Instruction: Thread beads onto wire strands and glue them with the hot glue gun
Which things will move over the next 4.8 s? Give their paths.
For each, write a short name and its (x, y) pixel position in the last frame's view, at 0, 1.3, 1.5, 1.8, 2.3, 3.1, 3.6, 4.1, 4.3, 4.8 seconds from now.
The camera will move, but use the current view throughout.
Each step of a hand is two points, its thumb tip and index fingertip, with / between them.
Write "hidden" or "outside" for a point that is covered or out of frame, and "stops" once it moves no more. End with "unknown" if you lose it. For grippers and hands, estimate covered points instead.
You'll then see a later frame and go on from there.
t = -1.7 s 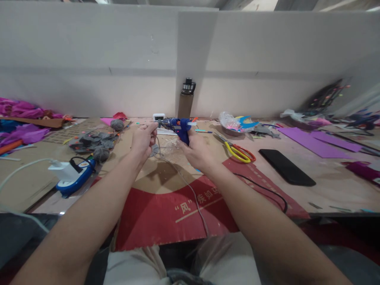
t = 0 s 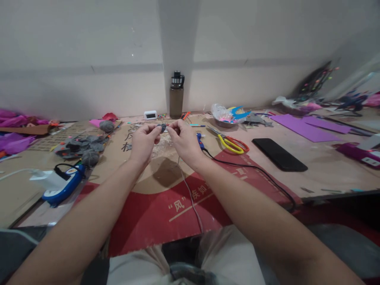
blue hot glue gun: (199, 141) (199, 141) (199, 141) (199, 141) (199, 141) (199, 141) (199, 141) (192, 138) (191, 139) (181, 109)
small gray yarn-wrapped ball with trailing strand: (163, 127) (168, 130) (168, 132) (168, 136) (165, 138) (120, 123) (118, 122) (131, 119) (136, 120) (141, 120)
left hand: (162, 127)/(162, 130) (166, 130)/(167, 135) (167, 130)/(169, 134) (168, 137)/(169, 140) (165, 143)/(166, 142) (123, 122)/(119, 122) (120, 121)/(118, 120) (131, 119)/(129, 120) (137, 121)/(136, 121) (142, 122)/(139, 125)
right hand: (169, 127)/(169, 131) (172, 129)/(171, 132) (173, 131)/(173, 133) (173, 136)/(171, 138) (169, 137)/(168, 138) (158, 145)/(153, 152) (167, 188)/(166, 191) (191, 143)/(199, 144) (193, 146)/(196, 144) (179, 130)/(179, 117)

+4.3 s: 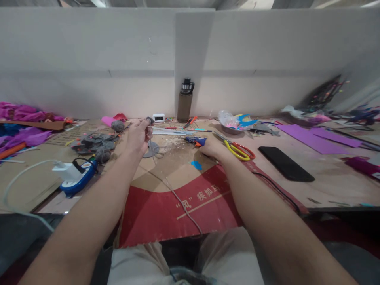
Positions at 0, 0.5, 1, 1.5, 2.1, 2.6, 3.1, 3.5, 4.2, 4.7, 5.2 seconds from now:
blue hot glue gun: (198, 142) (193, 113) (193, 117) (193, 117) (189, 118) (184, 123) (183, 123) (182, 123) (185, 122) (196, 136) (209, 144)
small gray yarn-wrapped ball with trailing strand: (150, 121) (154, 121) (177, 133) (180, 133) (159, 124) (159, 124) (161, 125) (159, 124) (157, 123) (164, 126) (172, 130)
left hand: (150, 122)/(149, 122) (155, 123)/(151, 126) (180, 133)/(177, 135) (180, 134)/(179, 137) (158, 125)/(157, 126) (159, 124)/(157, 127) (161, 125)/(158, 127) (160, 125)/(155, 128) (160, 125)/(155, 126) (165, 129)/(163, 130) (169, 134)/(171, 129)
right hand: (200, 149)/(202, 148) (189, 132)/(190, 121) (181, 131)/(188, 121) (184, 129)/(189, 121) (185, 128)/(184, 120) (181, 135)/(180, 123) (181, 136)/(180, 125) (180, 136)/(179, 126) (182, 134)/(182, 126) (196, 140)/(198, 142) (172, 132)/(178, 131)

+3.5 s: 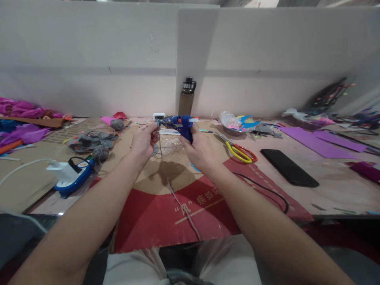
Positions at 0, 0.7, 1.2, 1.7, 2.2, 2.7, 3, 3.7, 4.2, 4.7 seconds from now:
blue hot glue gun: (183, 123) (187, 122) (197, 137) (211, 146) stops
small gray yarn-wrapped ball with trailing strand: (159, 123) (157, 123) (164, 126) (172, 130) (175, 132) (177, 130) (177, 130) (177, 132) (178, 134) (179, 139)
left hand: (160, 124)/(155, 127) (160, 125)/(154, 126) (166, 129)/(163, 130) (169, 134)/(172, 129) (176, 132)/(175, 132) (177, 131)/(176, 133) (177, 131)/(177, 132) (177, 132)/(177, 134) (179, 134)/(177, 137) (180, 141)/(180, 143)
right hand: (181, 137)/(180, 126) (182, 135)/(183, 127) (196, 141)/(199, 143) (172, 132)/(179, 132) (180, 133)/(181, 134) (179, 134)/(180, 137) (180, 132)/(180, 138) (181, 132)/(182, 140) (182, 132)/(182, 136) (182, 138)/(182, 141)

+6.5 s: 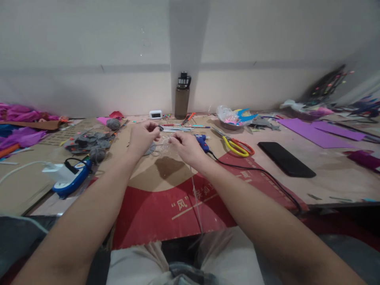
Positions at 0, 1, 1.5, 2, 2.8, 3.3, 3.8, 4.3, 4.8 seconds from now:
blue hot glue gun: (202, 141) (196, 138) (194, 120) (181, 119) (177, 123) stops
small gray yarn-wrapped ball with trailing strand: (160, 128) (138, 116) (145, 121) (150, 122) (155, 124) (153, 124) stops
left hand: (160, 130)/(161, 131) (137, 117)/(136, 117) (146, 121)/(143, 124) (150, 123)/(147, 126) (155, 124)/(153, 127) (154, 123)/(151, 128) stops
right hand: (171, 138)/(171, 144) (196, 139)/(202, 141) (192, 133)/(191, 127) (177, 132)/(177, 129) (176, 136)/(174, 126) stops

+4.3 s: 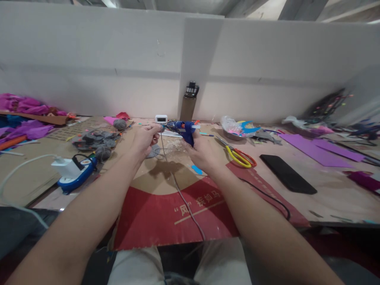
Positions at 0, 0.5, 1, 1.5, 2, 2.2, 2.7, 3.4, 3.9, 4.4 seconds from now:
blue hot glue gun: (186, 129) (187, 128) (200, 137) (204, 140) (213, 145) stops
small gray yarn-wrapped ball with trailing strand: (161, 128) (160, 127) (162, 125) (159, 126) (164, 128) (166, 128) (174, 131) stops
left hand: (163, 127)/(160, 131) (161, 127)/(157, 130) (161, 126)/(161, 127) (159, 126)/(158, 128) (164, 128)/(162, 130) (165, 129)/(165, 130) (173, 131)/(173, 130) (174, 133)/(174, 131) (173, 130)/(173, 133) (176, 132)/(174, 135)
right hand: (184, 141)/(182, 131) (184, 140)/(183, 132) (199, 144)/(200, 145) (169, 156)/(161, 150) unknown

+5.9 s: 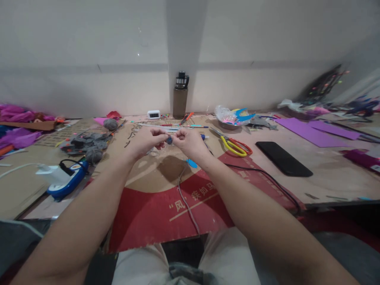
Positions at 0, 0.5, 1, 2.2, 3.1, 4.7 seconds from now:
small gray yarn-wrapped ball with trailing strand: (169, 140) (166, 136) (166, 133) (161, 128) (161, 126) (149, 119)
left hand: (170, 137)/(171, 140) (166, 136)/(167, 138) (166, 133)/(166, 133) (160, 129)/(159, 129) (159, 127)/(158, 127) (149, 120)/(147, 121)
right hand: (173, 138)/(174, 142) (172, 136)/(172, 134) (171, 135)/(172, 140) (169, 143)/(168, 149) (172, 144)/(169, 148) unknown

